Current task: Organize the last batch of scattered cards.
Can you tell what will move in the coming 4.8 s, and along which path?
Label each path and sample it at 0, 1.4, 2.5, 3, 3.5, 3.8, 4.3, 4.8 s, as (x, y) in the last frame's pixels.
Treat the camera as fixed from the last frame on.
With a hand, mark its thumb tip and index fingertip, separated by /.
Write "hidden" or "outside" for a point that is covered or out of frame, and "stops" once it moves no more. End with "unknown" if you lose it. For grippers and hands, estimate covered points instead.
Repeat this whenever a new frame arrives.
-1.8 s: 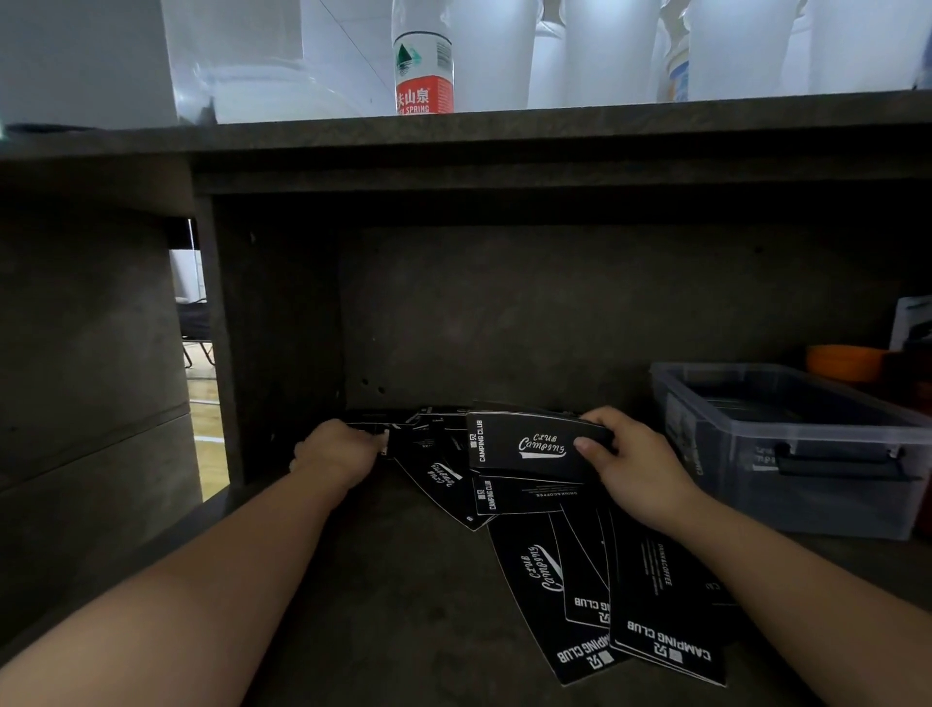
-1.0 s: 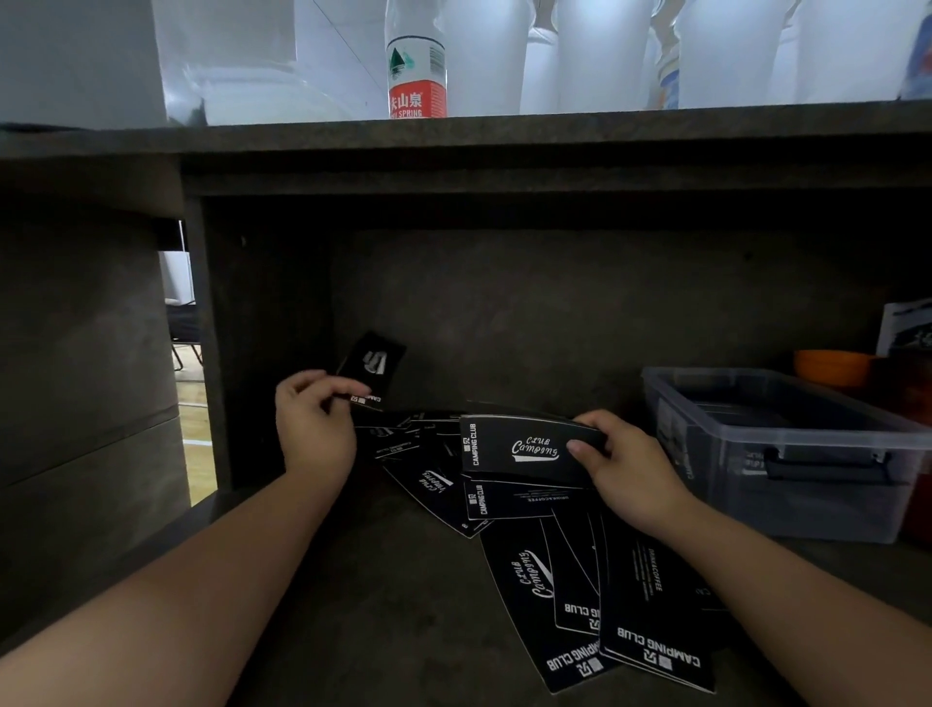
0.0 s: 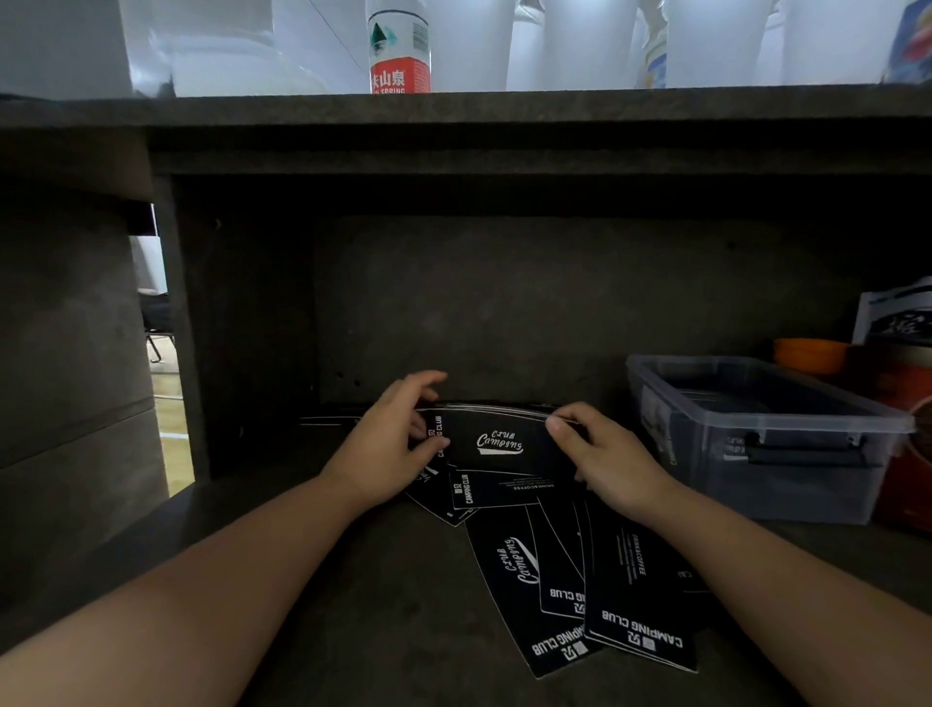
stack of black cards: (495, 440) (523, 437) (523, 436) (508, 436) stops
black printed card: hidden hidden (443, 354) (508, 438) hidden hidden hidden hidden
black printed card: hidden hidden hidden hidden (345, 418) (356, 412) (425, 342) (513, 440)
left hand: (445, 439)/(448, 372) (391, 413)/(364, 383) (398, 366)/(400, 352) (459, 414)/(450, 375) (358, 411)/(313, 420) (365, 422)/(323, 424) (366, 349)/(373, 353) (407, 382)/(388, 369)
right hand: (548, 417)/(542, 425) (559, 434)/(559, 425) (559, 436)/(558, 425) (557, 438)/(550, 426) (559, 438)/(551, 427) (557, 437)/(549, 424) (553, 437)/(545, 422) (546, 443)/(549, 429)

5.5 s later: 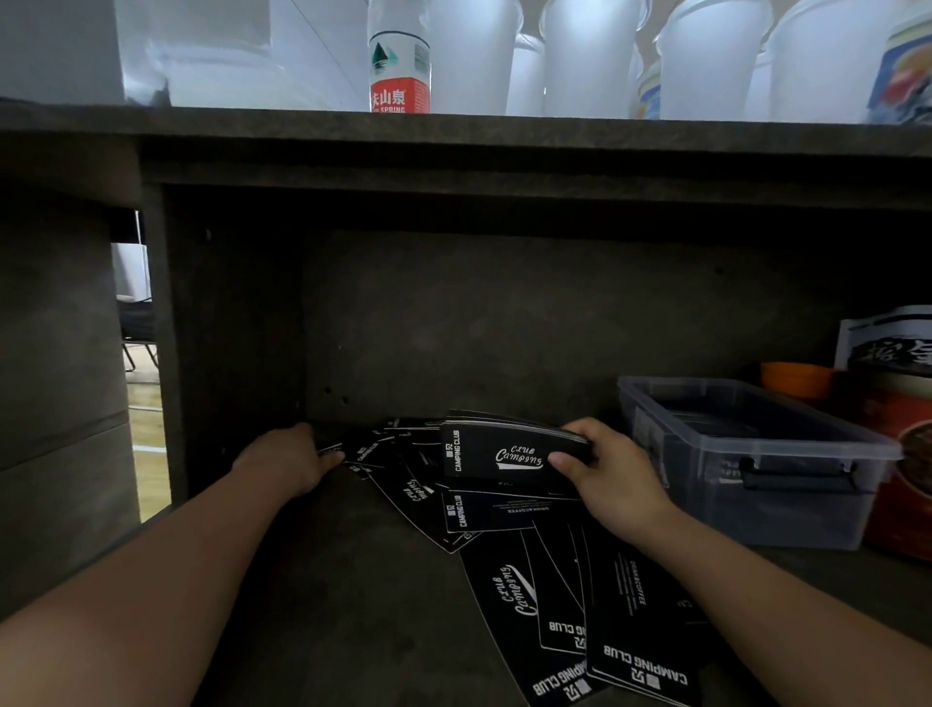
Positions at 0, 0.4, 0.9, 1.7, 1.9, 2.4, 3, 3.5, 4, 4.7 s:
stack of black cards: (513, 456) (512, 457) (511, 457) (487, 467) (486, 469) (369, 406) (366, 440) (371, 445) (379, 450) (358, 458)
black printed card: (335, 448) (339, 424) (385, 393) (484, 469) hidden hidden hidden hidden hidden hidden
black printed card: hidden hidden hidden hidden hidden hidden hidden (537, 448) (556, 417) (452, 419)
left hand: (342, 452)/(304, 440) (319, 439)/(323, 425) (362, 402)/(370, 371) (444, 404)/(461, 418) (454, 416)/(453, 407) (368, 424)/(359, 407) (360, 452)/(348, 445) (363, 458)/(355, 450) (370, 458)/(360, 450) (355, 436)/(360, 445)
right hand: (549, 454)/(551, 445) (548, 458)/(550, 447) (547, 454)/(550, 444) (515, 478)/(520, 448) (515, 480)/(521, 438) (529, 482)/(542, 470) (549, 491)/(557, 448) (520, 498)/(525, 444) (571, 421)/(567, 418) (491, 400)/(508, 406)

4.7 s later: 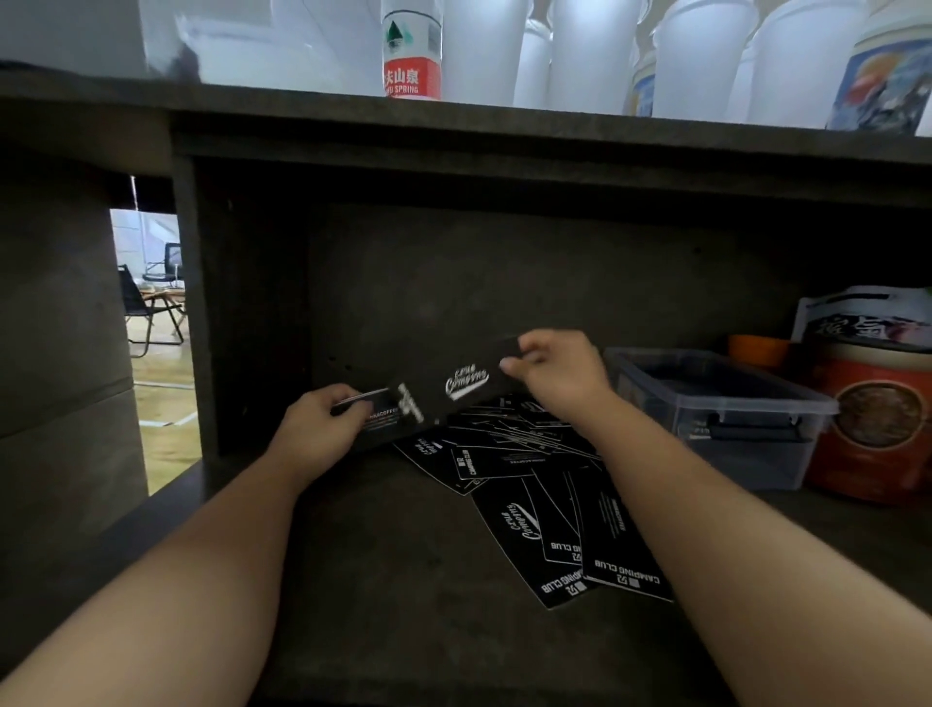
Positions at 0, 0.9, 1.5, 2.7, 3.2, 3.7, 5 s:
stack of black cards: (374, 417) (385, 400) (391, 413) (386, 400) (390, 410) (385, 415) (397, 434)
black printed card: (462, 382) (386, 400) hidden hidden hidden hidden hidden
black printed card: hidden (533, 411) (530, 369) (386, 400) hidden hidden hidden
black printed card: hidden hidden hidden hidden (504, 356) (462, 403) (397, 434)
left hand: (372, 398)/(376, 406) (377, 410)/(373, 395) (375, 396)/(382, 401) (379, 399)/(371, 396) (381, 415)/(378, 374) (388, 415)/(386, 384) (394, 396)/(388, 409)
right hand: (496, 365)/(512, 370) (515, 431)/(527, 398) (585, 339)/(574, 340) (500, 438)/(511, 396) (555, 343)/(548, 337) (521, 379)/(519, 381) (448, 435)/(439, 403)

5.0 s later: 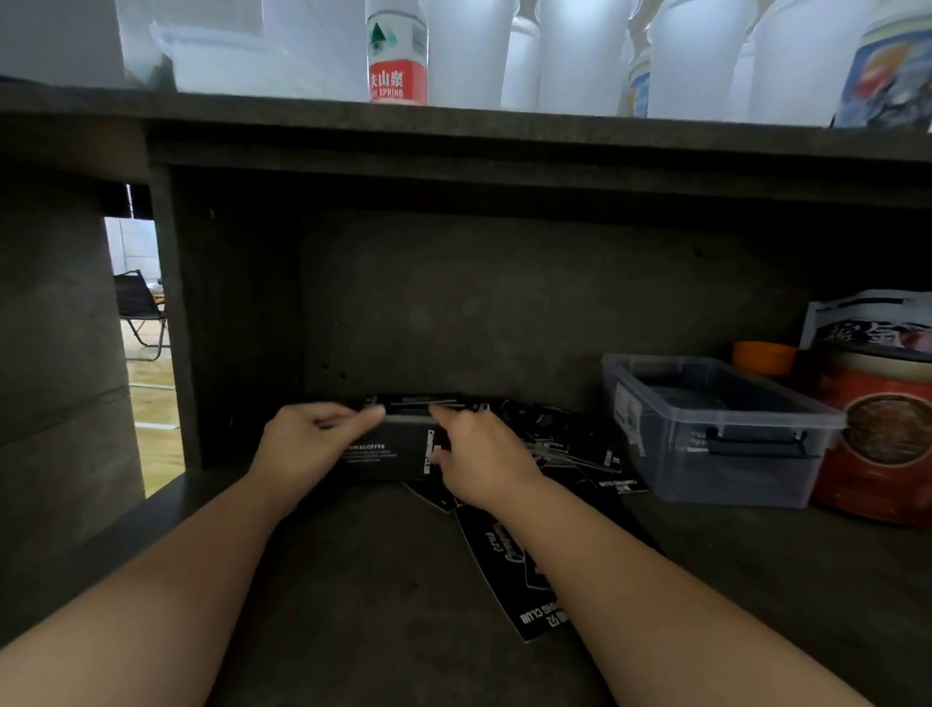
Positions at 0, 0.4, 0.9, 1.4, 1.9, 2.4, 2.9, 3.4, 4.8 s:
stack of black cards: (382, 448) (338, 419) (346, 426) (365, 433) (356, 422) (358, 425) (367, 436) (384, 435) (359, 435)
black printed card: hidden hidden (477, 390) (396, 442) (359, 425) hidden hidden hidden hidden
black printed card: hidden hidden hidden hidden hidden (525, 416) (453, 396) (388, 435) hidden
left hand: (379, 409)/(373, 421) (334, 410)/(317, 413) (353, 415)/(335, 418) (366, 415)/(355, 414) (339, 420)/(340, 400) (349, 417)/(343, 407) (353, 412)/(359, 412) (369, 436)/(365, 413) (357, 404)/(365, 410)
right hand: (435, 448)/(427, 415) (518, 445)/(535, 425) (524, 376)/(512, 366) (448, 422)/(472, 460) (519, 458)/(554, 439) (543, 447)/(558, 433) (500, 375)/(498, 365) (465, 410)/(478, 392) (473, 404)/(463, 409)

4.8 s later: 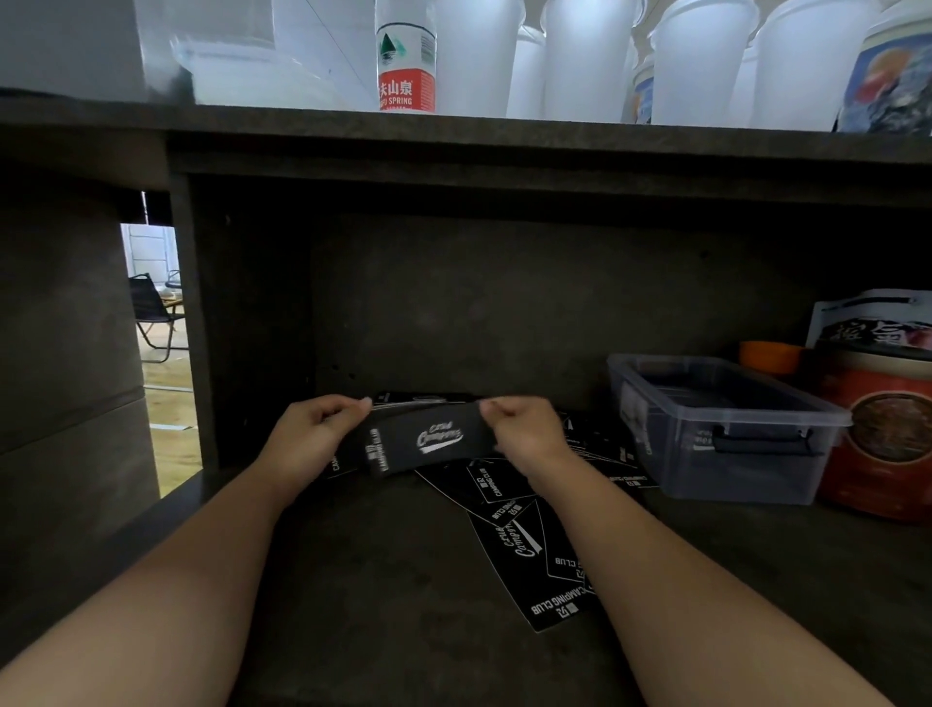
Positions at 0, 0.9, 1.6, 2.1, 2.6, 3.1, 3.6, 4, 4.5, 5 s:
stack of black cards: (371, 433) (388, 431) (388, 431) (387, 437) (389, 433) (388, 434) (374, 433) (399, 433) (395, 430) (391, 431)
black printed card: (430, 436) (389, 433) hidden hidden hidden hidden hidden hidden hidden hidden
black printed card: hidden hidden (496, 418) (440, 385) (389, 435) hidden hidden hidden hidden hidden
black printed card: hidden hidden hidden hidden hidden (502, 370) (437, 431) (402, 435) hidden hidden
black printed card: hidden hidden hidden hidden hidden hidden hidden (491, 408) (515, 379) (414, 435)
left hand: (369, 402)/(376, 409) (380, 418)/(379, 411) (380, 417)/(378, 411) (373, 402)/(377, 408) (380, 416)/(380, 410) (380, 415)/(379, 408) (381, 412)/(379, 409) (383, 419)/(379, 410) (376, 413)/(380, 406) (381, 411)/(380, 407)
right hand: (482, 403)/(473, 408) (527, 443)/(536, 400) (497, 438)/(490, 402) (506, 356)/(500, 355) (482, 429)/(507, 413) (537, 339)/(531, 337) (490, 393)/(491, 416) (504, 422)/(499, 401) (558, 375)/(558, 354) (476, 412)/(481, 425)

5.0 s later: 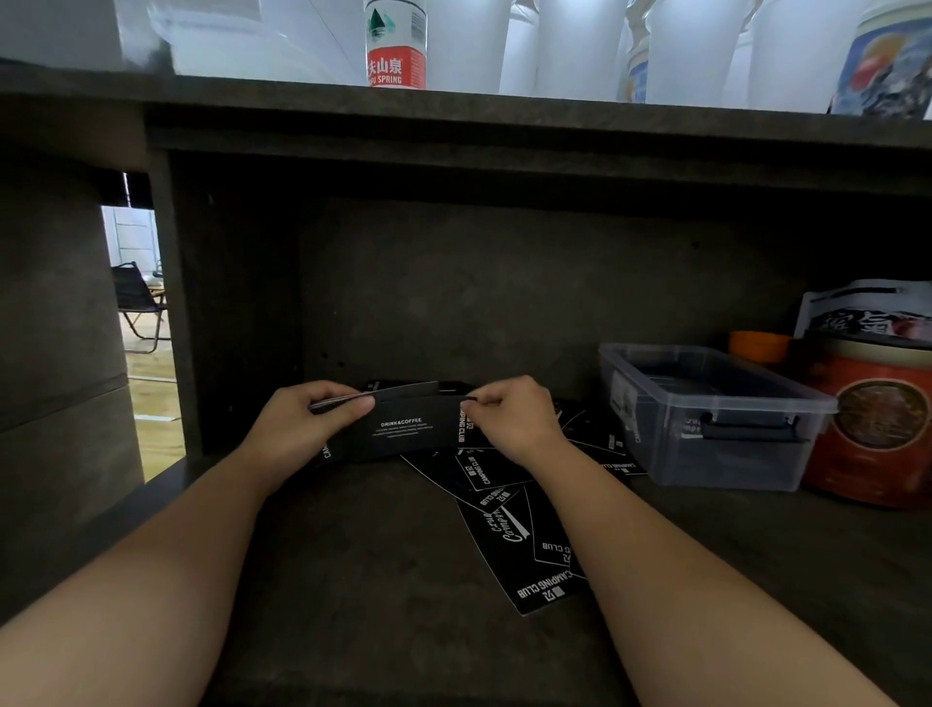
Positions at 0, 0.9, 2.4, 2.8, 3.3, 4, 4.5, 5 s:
black printed card: (402, 423) (383, 426) hidden hidden hidden hidden hidden hidden
black printed card: hidden hidden hidden hidden (484, 379) (402, 424) (379, 424) hidden
left hand: (369, 398)/(368, 395) (375, 423)/(368, 397) (372, 416)/(368, 398) (372, 413)/(368, 397) (373, 413)/(367, 398) (371, 401)/(369, 397) (374, 411)/(367, 398) (373, 409)/(367, 397)
right hand: (465, 400)/(470, 413) (506, 436)/(517, 414) (500, 428)/(523, 417) (518, 407)/(520, 398) (552, 328)/(532, 356) (466, 399)/(474, 368) (499, 431)/(527, 423) (555, 328)/(547, 323)

